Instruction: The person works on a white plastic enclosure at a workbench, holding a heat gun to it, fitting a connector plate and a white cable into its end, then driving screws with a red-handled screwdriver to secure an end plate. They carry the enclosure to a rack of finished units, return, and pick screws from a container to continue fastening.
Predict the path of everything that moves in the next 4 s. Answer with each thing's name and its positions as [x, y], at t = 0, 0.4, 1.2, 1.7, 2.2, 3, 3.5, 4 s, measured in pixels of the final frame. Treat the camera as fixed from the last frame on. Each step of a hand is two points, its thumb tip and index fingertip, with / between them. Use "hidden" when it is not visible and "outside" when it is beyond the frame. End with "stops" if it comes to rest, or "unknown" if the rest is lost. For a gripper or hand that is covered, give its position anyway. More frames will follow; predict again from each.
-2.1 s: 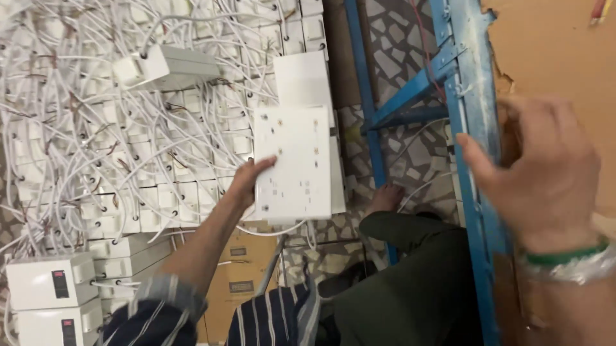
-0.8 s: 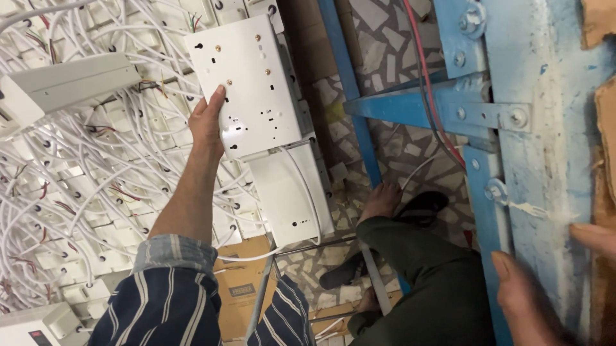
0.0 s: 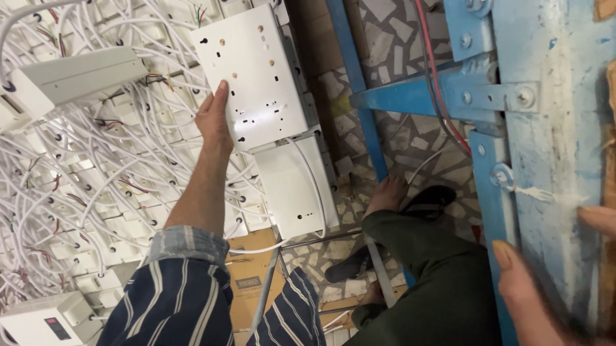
white enclosure: [250, 79] [236, 82] stops
white cable: [318, 233] [318, 233] [371, 122] [352, 59] [385, 88] stops
left hand: [223, 86]/[227, 87] [277, 179]/[277, 183] [386, 143]/[384, 136] [330, 56]/[328, 43] [372, 174]/[378, 176] [579, 221]/[608, 213] unknown
right hand: [494, 257]/[566, 211] [482, 251]/[553, 201] [485, 259]/[574, 201] [493, 249]/[571, 189] [511, 186]/[575, 139] unknown

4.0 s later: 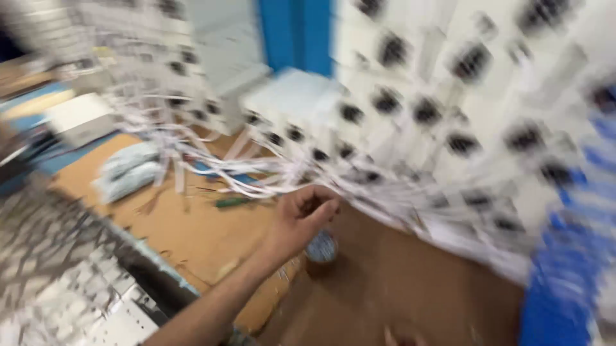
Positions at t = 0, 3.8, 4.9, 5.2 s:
white enclosure: hidden outside [378, 262] [371, 256]
left hand: [334, 205]/[337, 204] outside [334, 293]/[330, 266] [341, 304]/[337, 269]

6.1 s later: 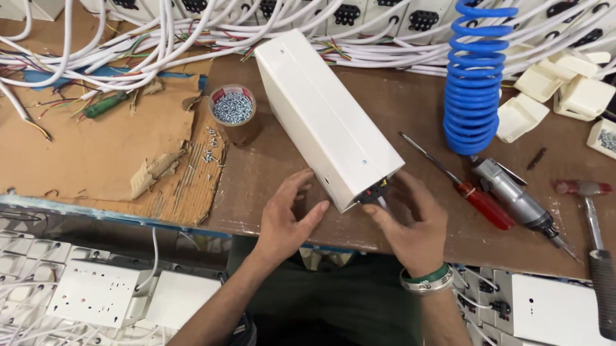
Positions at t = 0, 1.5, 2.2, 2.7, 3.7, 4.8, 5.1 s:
white enclosure: [327, 117] [326, 123] [323, 120] [323, 117] [336, 108] stops
small square white cover: [520, 117] [520, 117] [520, 117] [520, 117] [520, 117] [390, 224] [399, 225]
left hand: [325, 205]/[311, 171] [323, 213]/[312, 181] [318, 213]/[309, 181] [320, 209]/[313, 187] [348, 204]/[317, 158] [404, 236]/[400, 216] [410, 245]/[414, 221]
right hand: [361, 209]/[392, 167] [329, 180]/[385, 141] [328, 187]/[385, 148] [333, 183]/[386, 145] [539, 142]/[542, 124] [395, 261]/[440, 212] [398, 250]/[441, 216]

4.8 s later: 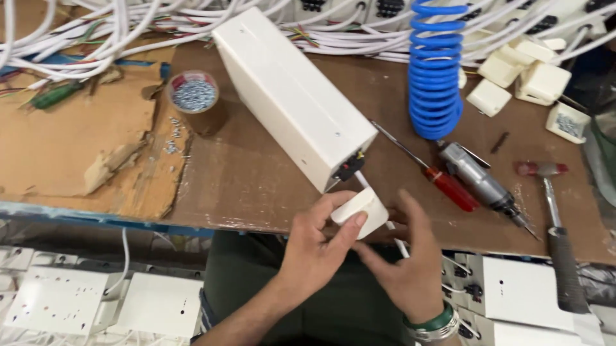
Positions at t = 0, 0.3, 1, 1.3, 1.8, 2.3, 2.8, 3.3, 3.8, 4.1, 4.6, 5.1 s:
small square white cover: [361, 212] [371, 212] [362, 217] [360, 216] [323, 215] [302, 194] [302, 194] [302, 194] [302, 194] [302, 194] [302, 194] [312, 196]
red-handled screwdriver: [431, 173] [431, 173] [430, 169] [420, 179] [423, 185] [420, 182] [422, 174] stops
round container of screws: [195, 99] [195, 99] [195, 99] [195, 99] [195, 99] [195, 99] [224, 165] [447, 239] [522, 95] [510, 98] [491, 107] [491, 107]
left hand: [362, 217]/[360, 199] [368, 226]/[374, 204] [359, 221]/[367, 206] [355, 222]/[362, 207] [317, 233]/[304, 200] [240, 156]/[202, 124] [253, 190]/[214, 136] [417, 296]/[404, 202] [391, 295]/[387, 252] [377, 288]/[371, 251] [364, 280]/[359, 249] [308, 213]/[305, 195]
right hand: [357, 244]/[399, 194] [359, 233]/[398, 197] [435, 191]/[448, 170] [419, 197]/[433, 182] [414, 203]/[433, 188] [410, 204]/[436, 186] [370, 238]/[402, 199] [399, 265]/[467, 214] [482, 111]/[533, 106] [483, 110]/[525, 94] [494, 113]/[500, 98] [504, 97]/[505, 92]

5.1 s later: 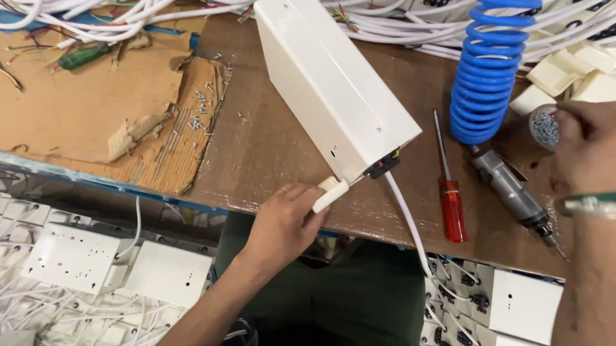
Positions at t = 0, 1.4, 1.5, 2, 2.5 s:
small square white cover: [330, 194] [383, 241] [379, 239] stops
left hand: [327, 213]/[327, 194] [376, 254]/[376, 220] [377, 250]/[379, 221] [380, 253]/[381, 227] [377, 248]/[376, 222]
right hand: [557, 117]/[558, 111] [403, 240]/[401, 223] [416, 228]/[416, 213] [541, 132]/[547, 121] [569, 115]/[580, 125]

